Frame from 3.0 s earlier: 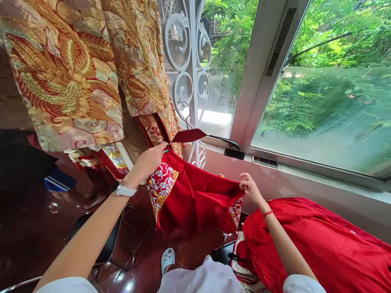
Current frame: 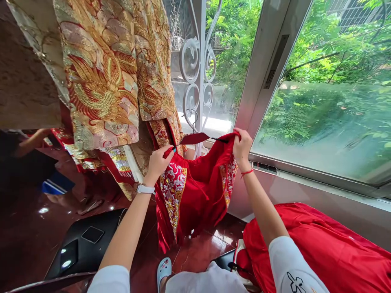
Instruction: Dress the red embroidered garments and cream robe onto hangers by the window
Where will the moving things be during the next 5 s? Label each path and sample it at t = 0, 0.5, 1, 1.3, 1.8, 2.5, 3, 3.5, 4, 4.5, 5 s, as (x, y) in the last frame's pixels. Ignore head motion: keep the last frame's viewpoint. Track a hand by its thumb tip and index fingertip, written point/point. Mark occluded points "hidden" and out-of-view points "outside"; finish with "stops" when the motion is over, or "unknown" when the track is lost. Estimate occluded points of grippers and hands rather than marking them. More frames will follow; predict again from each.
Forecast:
red embroidered drawstring skirt: (195, 189) (191, 191) (192, 191) (193, 187) (196, 188) (189, 182) (188, 184) (190, 188) (190, 189) (191, 190) (188, 192)
left hand: (174, 152)/(175, 147) (166, 148)/(170, 148) (173, 147)/(173, 150) (164, 137)/(158, 140) (179, 165)/(179, 155) (185, 203)/(188, 204) (192, 212)/(190, 210) (191, 218)/(194, 219) (201, 242)/(200, 247) (194, 208)/(197, 212) (188, 204)/(192, 208)
right hand: (237, 137)/(230, 131) (216, 142)/(217, 138) (219, 141)/(214, 141) (219, 144)/(215, 142) (221, 143)/(216, 141) (194, 197)/(190, 189) (194, 207)/(189, 208) (200, 193)/(201, 190) (201, 195)/(203, 193) (201, 195)/(206, 192) (192, 175)/(199, 173)

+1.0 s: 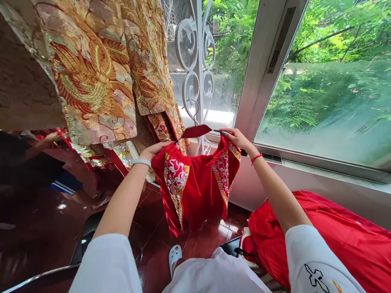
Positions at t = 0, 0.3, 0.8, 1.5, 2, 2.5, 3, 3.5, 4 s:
red embroidered drawstring skirt: (195, 183) (197, 179) (199, 180) (193, 175) (192, 177) (193, 180) (194, 181) (195, 182) (192, 184)
left hand: (175, 141)/(174, 143) (165, 130)/(158, 134) (181, 158)/(181, 148) (190, 195)/(193, 196) (197, 203)/(195, 201) (197, 209)/(199, 209) (207, 230)/(206, 234) (199, 199)/(202, 202) (192, 195)/(196, 199)
right hand: (221, 132)/(216, 132) (221, 135)/(216, 134) (223, 134)/(218, 133) (198, 189)/(194, 182) (199, 198)/(194, 199) (204, 185)/(205, 182) (205, 187)/(207, 184) (205, 186)/(210, 183) (195, 168)/(202, 165)

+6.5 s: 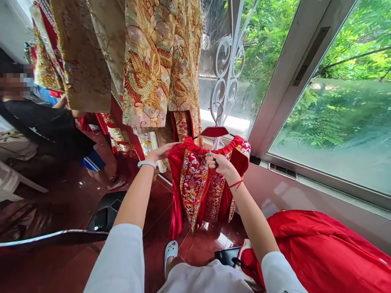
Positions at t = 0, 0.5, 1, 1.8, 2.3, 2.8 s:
red embroidered drawstring skirt: (205, 179) (194, 174) (198, 180) (214, 173) (209, 175) (209, 172)
left hand: (181, 147)/(184, 147) (160, 130)/(160, 133) (184, 160)/(178, 140) (198, 136)/(193, 135) unknown

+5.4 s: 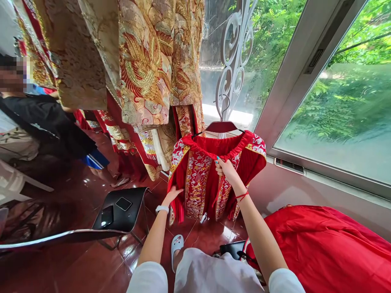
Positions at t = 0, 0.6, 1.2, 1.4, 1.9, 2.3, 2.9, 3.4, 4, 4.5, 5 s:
red embroidered drawstring skirt: (211, 173) (211, 178) (214, 174) (215, 174) (213, 177) (214, 175) (220, 178) stops
right hand: (212, 157)/(220, 163) (212, 158)/(221, 164) (211, 158)/(220, 164) (211, 158)/(220, 164) (210, 158)/(218, 165) (211, 157)/(220, 164) (204, 145)/(211, 146) (205, 146)/(212, 149) (221, 170)/(212, 168) (210, 160)/(203, 160) (219, 157)/(207, 155)

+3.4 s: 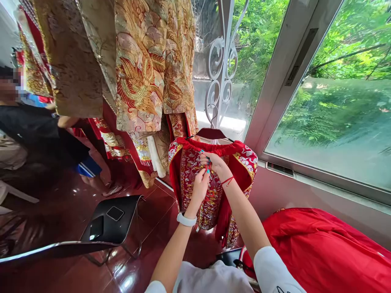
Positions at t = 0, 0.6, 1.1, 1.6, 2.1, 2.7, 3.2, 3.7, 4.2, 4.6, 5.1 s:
red embroidered drawstring skirt: (211, 183) (209, 178) (208, 179) (210, 181) (209, 176) (208, 177) (209, 178) (211, 176) (208, 174) stops
left hand: (212, 169)/(208, 176) (212, 174)/(204, 182) (212, 172)/(201, 181) (204, 164)/(199, 171) (183, 188)/(177, 196) (206, 154)/(213, 151) (210, 153)/(212, 155) (179, 186)/(177, 189) (140, 194)/(134, 205) (140, 188)/(139, 196) (213, 161)/(211, 159)
right hand: (197, 151)/(204, 154) (212, 174)/(204, 173) (201, 165)/(195, 165) (210, 162)/(199, 160) (214, 149)/(213, 157) (217, 157)/(209, 160) (213, 161)/(207, 162) (216, 162)/(209, 163) (227, 158)/(223, 161) (225, 156)/(225, 158) (225, 157)/(225, 157)

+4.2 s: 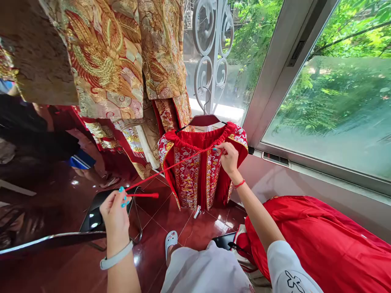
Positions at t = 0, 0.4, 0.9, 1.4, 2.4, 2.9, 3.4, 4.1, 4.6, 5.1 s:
left hand: (127, 188)/(122, 199) (129, 181)/(129, 189) (206, 152)/(204, 150) (210, 144)/(203, 151) (182, 140)/(172, 150) (186, 146)/(186, 140) unknown
right hand: (221, 148)/(216, 151) (219, 146)/(219, 149) (218, 147)/(219, 148) (213, 145)/(211, 151) (219, 137)/(220, 146) (222, 148)/(217, 147) (197, 140)/(197, 143) (213, 134)/(207, 137) (219, 134)/(217, 139) (219, 135)/(221, 141)

